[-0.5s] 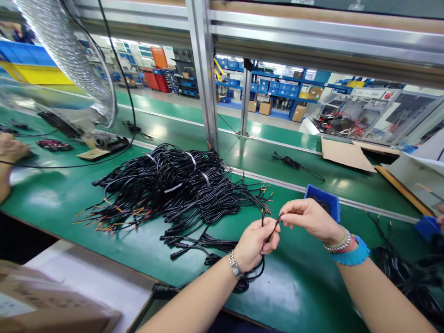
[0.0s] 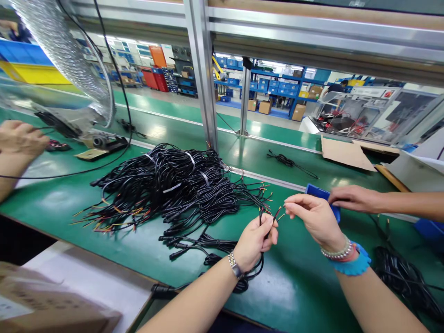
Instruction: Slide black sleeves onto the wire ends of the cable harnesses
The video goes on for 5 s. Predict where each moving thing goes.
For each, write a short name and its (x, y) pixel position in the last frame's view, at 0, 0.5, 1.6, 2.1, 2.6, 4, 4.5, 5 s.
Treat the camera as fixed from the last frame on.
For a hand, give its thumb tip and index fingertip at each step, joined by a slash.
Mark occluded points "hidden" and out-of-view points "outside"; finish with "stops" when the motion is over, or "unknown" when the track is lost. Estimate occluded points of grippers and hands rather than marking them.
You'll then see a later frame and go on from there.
black bundled cable harness: (246, 275) (247, 275) (281, 249) (327, 140) hidden (300, 177) stops
black bundled cable harness: (214, 243) (214, 243) (214, 243) (214, 243) (216, 233) (208, 254) (199, 253) (200, 249)
left hand: (273, 217)/(276, 226) (274, 216)/(276, 226) (265, 200)/(263, 184) (243, 251)/(245, 234) (239, 248)/(241, 242) (279, 227)/(278, 226) (270, 219)/(268, 219) (266, 216)/(262, 215)
right hand: (286, 205)/(284, 204) (285, 206)/(283, 205) (290, 180)/(291, 191) (375, 112)/(365, 121) unknown

